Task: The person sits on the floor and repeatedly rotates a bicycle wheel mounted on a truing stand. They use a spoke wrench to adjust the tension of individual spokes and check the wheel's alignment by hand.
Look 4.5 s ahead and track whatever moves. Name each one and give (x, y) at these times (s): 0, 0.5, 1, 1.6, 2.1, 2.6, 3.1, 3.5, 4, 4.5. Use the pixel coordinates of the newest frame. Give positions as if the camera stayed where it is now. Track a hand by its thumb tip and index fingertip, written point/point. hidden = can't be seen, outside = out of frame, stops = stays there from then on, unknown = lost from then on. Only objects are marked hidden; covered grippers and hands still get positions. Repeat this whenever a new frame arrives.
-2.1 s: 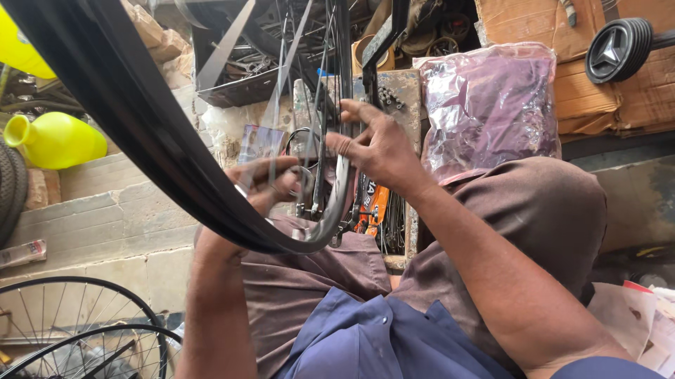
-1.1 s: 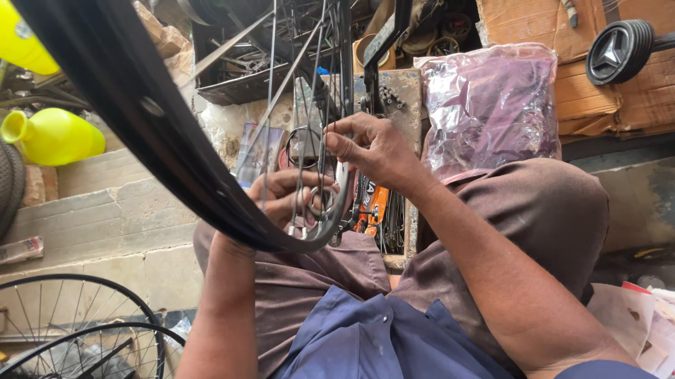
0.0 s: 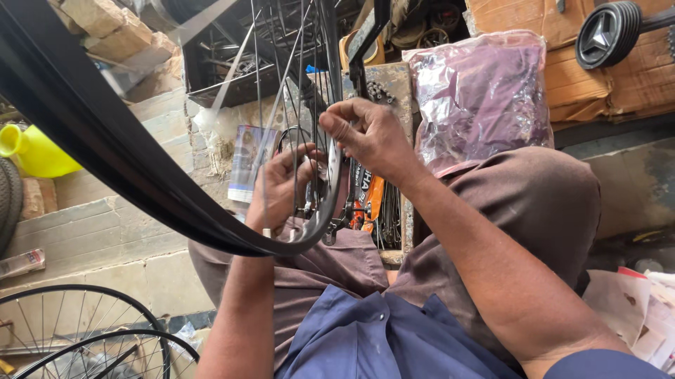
black spoked bicycle wheel: (190, 121) (191, 120) (242, 107) (324, 46) (380, 43) (385, 41) (363, 56) (363, 63) (399, 55) (424, 33)
small silver spoke wrench: (311, 163) (325, 177) (353, 141) (385, 99) hidden hidden hidden hidden hidden hidden
left hand: (314, 165)/(315, 151) (327, 185)/(333, 165) (348, 166)/(320, 167) (323, 200)/(325, 196) (314, 191)/(341, 188) (319, 191)/(342, 186) (311, 197)/(337, 186) (305, 202)/(335, 189) (310, 205)/(338, 191) (316, 204)/(343, 188)
right hand: (325, 123)/(332, 119) (329, 121)/(331, 124) (343, 155)/(347, 160) (389, 106)/(379, 90) (414, 77)/(412, 85) (407, 129)/(405, 141) (402, 136)/(412, 151) (412, 91)/(412, 107) (417, 102)/(415, 123) (410, 120)/(407, 123)

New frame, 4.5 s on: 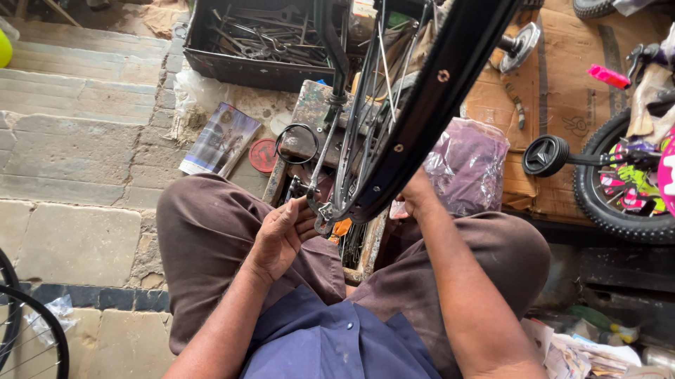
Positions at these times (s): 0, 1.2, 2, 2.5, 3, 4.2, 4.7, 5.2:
black spoked bicycle wheel: (422, 100) (388, 97) (334, 105) (304, 97) (337, 98) (393, 87) (391, 126) (330, 90)
left hand: (291, 203)/(317, 198) (289, 203)/(308, 198) (292, 213)/(307, 214) (286, 212)/(305, 211) (281, 200)/(319, 212) (285, 167)/(262, 148) outside (298, 148)/(292, 151)
right hand: (386, 163)/(382, 164) (368, 160)/(366, 153) (373, 140)/(361, 168) (368, 134)/(361, 163) (353, 178)/(355, 203) (385, 176)/(388, 184) (374, 204)/(380, 194) (351, 208)/(352, 209)

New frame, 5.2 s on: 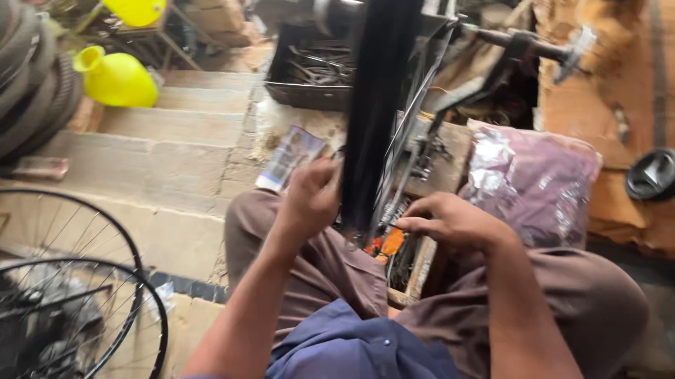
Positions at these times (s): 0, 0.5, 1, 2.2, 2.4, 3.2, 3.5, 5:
black spoked bicycle wheel: (378, 111) (375, 115) (439, 126) (447, 110) (450, 113) (365, 116) (385, 115) (437, 91)
left hand: (345, 167)/(341, 170) (337, 215)/(339, 204) (380, 221)/(383, 208) (392, 232)/(391, 212) (386, 234)/(386, 212) (355, 237)/(357, 226) (361, 236)/(363, 224) (385, 233)/(376, 220)
right hand: (400, 228)/(404, 229) (400, 235)/(406, 227) (440, 201)/(442, 204) (446, 200)/(452, 203) (440, 202)/(443, 203) (409, 225)/(420, 223) (417, 231)/(421, 224) (429, 220)/(442, 222)

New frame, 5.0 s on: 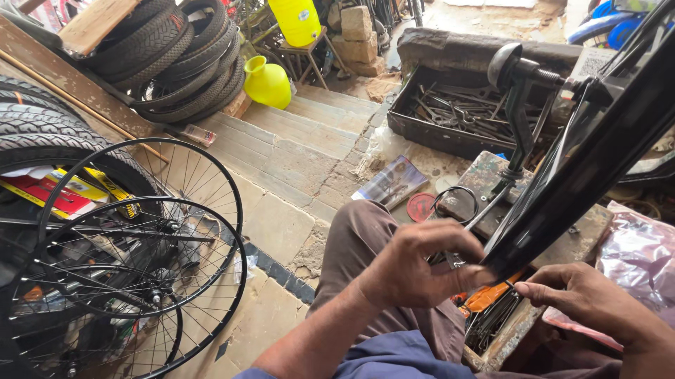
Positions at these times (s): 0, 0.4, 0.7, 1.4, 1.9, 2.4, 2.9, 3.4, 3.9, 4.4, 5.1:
black spoked bicycle wheel: (585, 163) (530, 162) (461, 153) (454, 163) (492, 169) (486, 174) (552, 175) (585, 181) (579, 177) (524, 184) (489, 185)
small silver spoke wrench: hidden hidden (495, 243) (465, 243) hidden hidden hidden hidden hidden hidden (434, 185)
left hand: (484, 279)/(478, 263) (463, 200)/(470, 186) (477, 203)/(478, 187) (469, 214)/(479, 217) (480, 269)/(482, 241) (444, 252)/(467, 231) (451, 265)/(464, 252) (494, 258)/(502, 240) (485, 260)/(497, 253) (480, 253)/(481, 242) (442, 191)/(452, 187)
right hand: (516, 288)/(529, 295) (509, 267)/(504, 254) (492, 260)/(487, 233) (468, 245)/(463, 239) (508, 224)/(509, 215) (506, 219)/(526, 187) (507, 224)/(524, 199) (528, 217)/(537, 196) (517, 225)/(520, 211) (501, 215)/(512, 204) (535, 204)/(535, 201)

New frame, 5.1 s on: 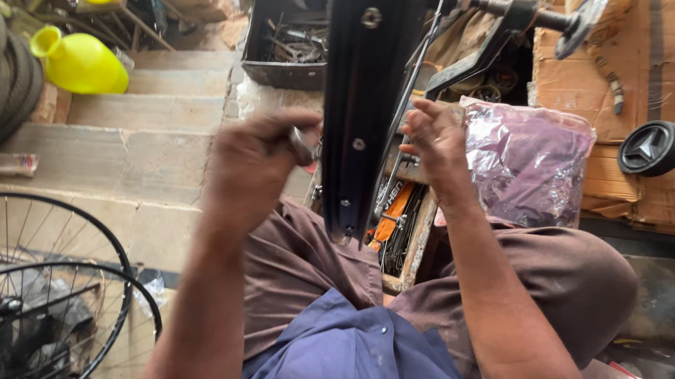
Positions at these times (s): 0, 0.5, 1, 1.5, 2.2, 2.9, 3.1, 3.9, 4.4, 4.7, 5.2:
black spoked bicycle wheel: (367, 116) (345, 113) (362, 119) (372, 118) (400, 114) (351, 118) (331, 118) (332, 124) (343, 124) (330, 130) (296, 120)
small silver spoke wrench: (301, 142) hidden hidden hidden hidden hidden hidden hidden hidden hidden (338, 172)
left hand: (312, 146)/(320, 138) (348, 212)/(365, 185) (383, 200)/(367, 167) (352, 186)/(384, 166) (376, 198)/(383, 165) (357, 168)/(357, 162) (357, 188)/(357, 180) (365, 205)/(366, 185) (330, 164)/(332, 163) (339, 174)/(340, 169) (342, 179)/(346, 163)
right hand: (409, 122)/(414, 116) (381, 138)/(390, 116) (383, 134)/(395, 111) (399, 135)/(389, 145) (403, 135)/(400, 136) (387, 133)/(376, 147) (384, 134)/(373, 149) (386, 138)/(380, 154) (408, 120)/(403, 127) (392, 131)/(395, 116) (393, 125)/(386, 117)

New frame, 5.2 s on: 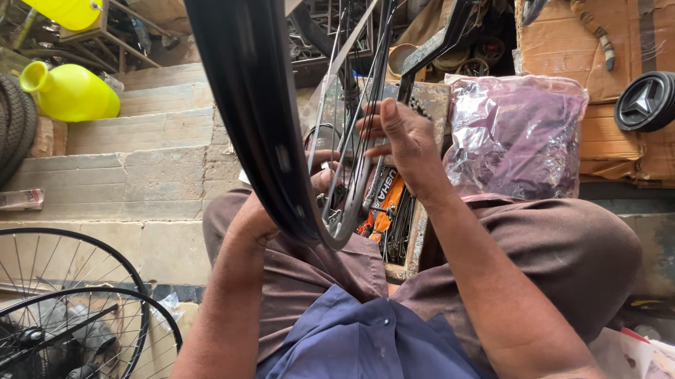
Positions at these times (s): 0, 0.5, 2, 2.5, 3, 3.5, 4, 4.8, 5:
black spoked bicycle wheel: (280, 121) (273, 122) (311, 120) (329, 120) (335, 124) (372, 108) (371, 107) (351, 108) (340, 113)
small silver spoke wrench: (329, 167) (340, 188) (350, 186) (379, 171) (408, 154) hidden hidden hidden (385, 172)
left hand: (333, 175)/(337, 157) (337, 203)/(356, 183) (354, 186)/(355, 159) (348, 182)/(342, 176) (292, 110)/(356, 55) (320, 203)/(318, 190) (350, 226)/(348, 203) (352, 222)/(352, 207) (339, 233)/(340, 217)
right hand: (377, 113)/(371, 106) (357, 133)/(368, 106) (367, 128)/(385, 100) (366, 171)/(369, 178) (400, 142)/(402, 135) (400, 202)/(405, 193) (407, 196)/(414, 185) (414, 188)/(410, 173) (390, 174)/(385, 157)

